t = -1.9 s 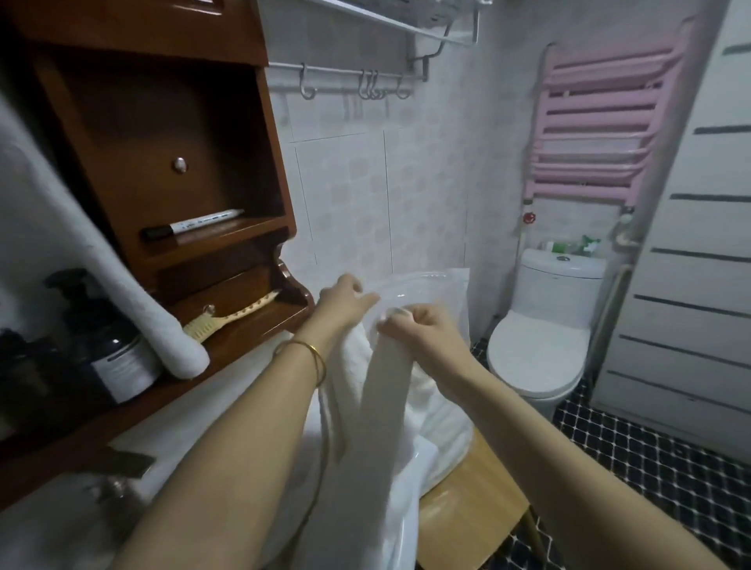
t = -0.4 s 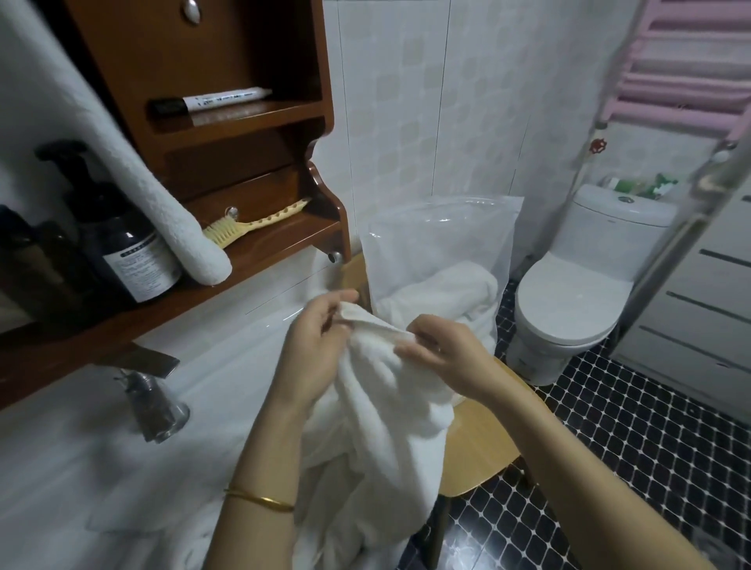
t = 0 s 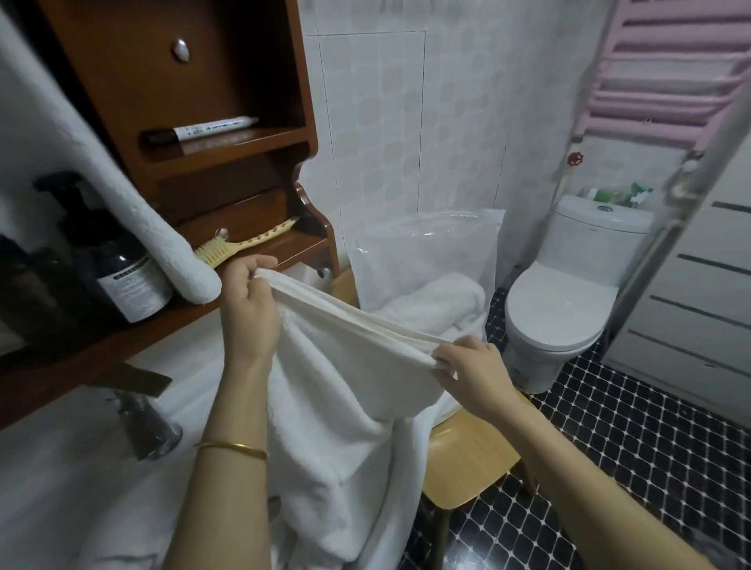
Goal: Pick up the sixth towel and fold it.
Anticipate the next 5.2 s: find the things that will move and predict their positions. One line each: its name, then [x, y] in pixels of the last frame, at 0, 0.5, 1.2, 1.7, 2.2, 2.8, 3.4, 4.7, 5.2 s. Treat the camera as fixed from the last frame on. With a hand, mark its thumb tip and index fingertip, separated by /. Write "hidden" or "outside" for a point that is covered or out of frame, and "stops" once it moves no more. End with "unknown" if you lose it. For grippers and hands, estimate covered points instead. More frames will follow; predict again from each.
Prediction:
white bath towel: [340, 411] [336, 410] [361, 360] [521, 234] outside outside outside [744, 560] outside
left hand: [255, 275]/[273, 253] [240, 280]/[262, 256] [306, 188]/[322, 168] outside outside outside [704, 256]/[698, 281] [625, 305]/[601, 296] [726, 340]/[707, 332]
right hand: [439, 366]/[437, 362] [438, 363]/[444, 367] [492, 294]/[489, 302] outside unknown

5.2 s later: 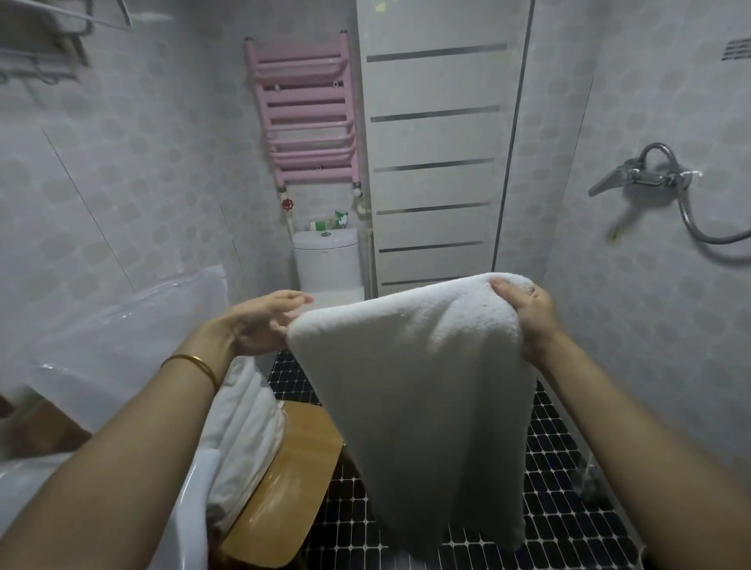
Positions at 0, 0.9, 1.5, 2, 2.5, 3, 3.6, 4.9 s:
white bath towel: [428, 400] [417, 406] [385, 409] [385, 398] [407, 420] [415, 411] [415, 423] [373, 418]
left hand: [314, 308]/[317, 307] [314, 318]/[303, 316] [337, 310]/[342, 314] [308, 318]/[311, 317] [289, 355]/[292, 368] [314, 373]/[314, 345] [325, 344]/[317, 352] [299, 355]/[312, 341]
right hand: [489, 283]/[486, 285] [497, 295]/[496, 298] [483, 357]/[477, 354] [459, 392]/[449, 347] [475, 338]/[480, 335] [470, 314]/[464, 318] [493, 331]/[476, 334] [477, 395]/[460, 360]

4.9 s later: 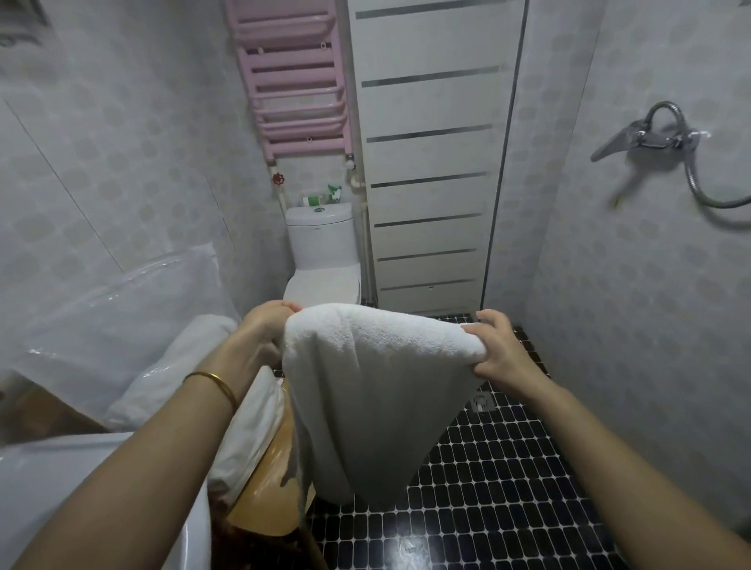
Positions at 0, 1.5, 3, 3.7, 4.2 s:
white bath towel: [370, 394] [90, 335] [154, 550] [135, 545] [124, 560]
left hand: [292, 333]/[305, 318] outside outside outside outside
right hand: [475, 368]/[458, 334] [146, 151]/[169, 169] [271, 451]/[273, 480] [206, 545]/[169, 504] [180, 510]/[156, 516]

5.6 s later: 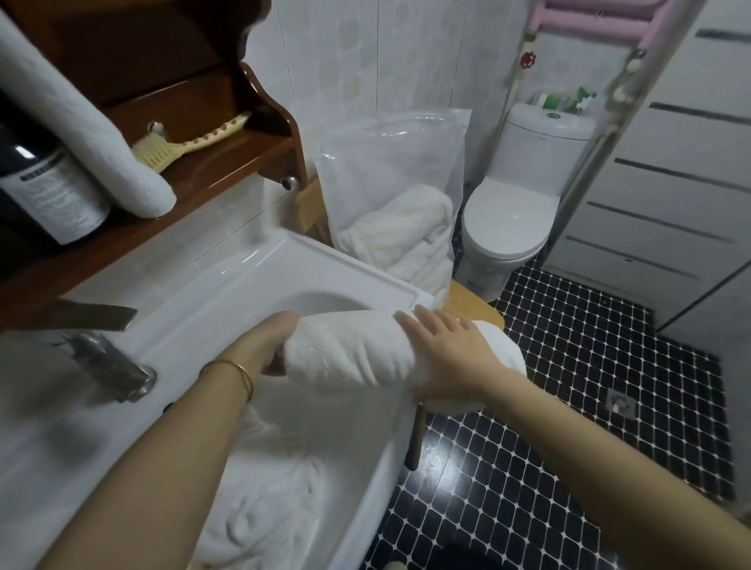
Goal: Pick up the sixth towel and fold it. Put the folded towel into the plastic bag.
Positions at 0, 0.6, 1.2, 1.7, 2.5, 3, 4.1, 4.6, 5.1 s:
white bath towel: [393, 353] [403, 361] [422, 377] [384, 370] [377, 366] [434, 175] [406, 117] [417, 123] [393, 181]
left hand: [306, 338]/[306, 337] [311, 252]/[306, 245] [340, 301]/[350, 298] [309, 310]/[310, 320] [311, 320]/[306, 329] [363, 146]/[364, 146] [385, 121]/[355, 145] unknown
right hand: [412, 398]/[398, 317] [428, 345]/[414, 320] [459, 347]/[422, 331] [445, 344]/[450, 343] [450, 363]/[444, 373] [510, 139]/[510, 152] [446, 68]/[446, 55] [430, 67]/[428, 62] [402, 135]/[412, 133]

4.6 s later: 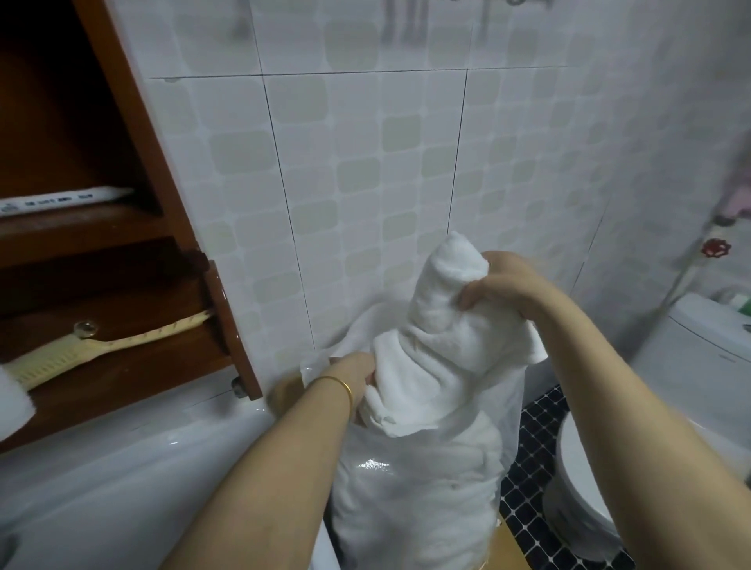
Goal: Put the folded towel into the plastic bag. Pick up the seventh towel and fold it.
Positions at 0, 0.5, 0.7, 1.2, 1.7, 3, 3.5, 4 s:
white bath towel: [446, 347] [427, 382] [422, 395] [425, 398] [408, 416] stops
clear plastic bag: [417, 452] [417, 452] [417, 452] [416, 452] [410, 443] [407, 429] stops
right hand: [457, 301]/[466, 287] [434, 346]/[459, 339] [438, 353]/[461, 354] [482, 348]/[502, 347] [477, 334]/[476, 339] [387, 355]/[381, 341] [213, 559]/[214, 535] outside

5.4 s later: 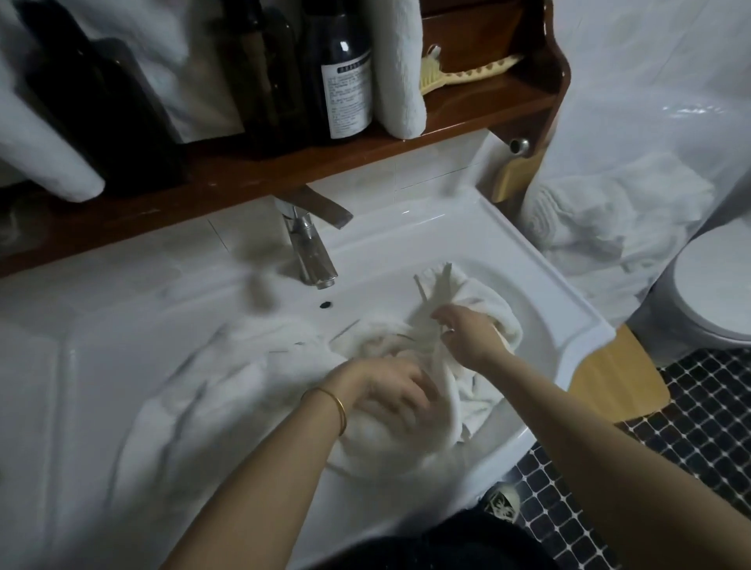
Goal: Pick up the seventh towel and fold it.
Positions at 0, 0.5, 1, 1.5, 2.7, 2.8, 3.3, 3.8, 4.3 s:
white bath towel: [329, 394] [378, 387] [410, 374] [475, 384] [471, 371] [469, 371] [511, 376] [509, 321] [579, 350]
left hand: [424, 405]/[432, 403] [349, 339]/[353, 332] [427, 271]/[431, 267] [536, 261]/[525, 256] [420, 274]/[406, 281] [412, 250]/[406, 259] [555, 248]/[543, 247] [505, 81]/[526, 53] [616, 242]/[649, 162]
right hand: [451, 329]/[433, 309] [448, 340]/[434, 320] [485, 278]/[476, 266] [544, 255]/[541, 263] [583, 262]/[600, 272] [577, 273]/[575, 251] [560, 266]/[567, 244] [553, 275]/[569, 282] [601, 204]/[589, 211]

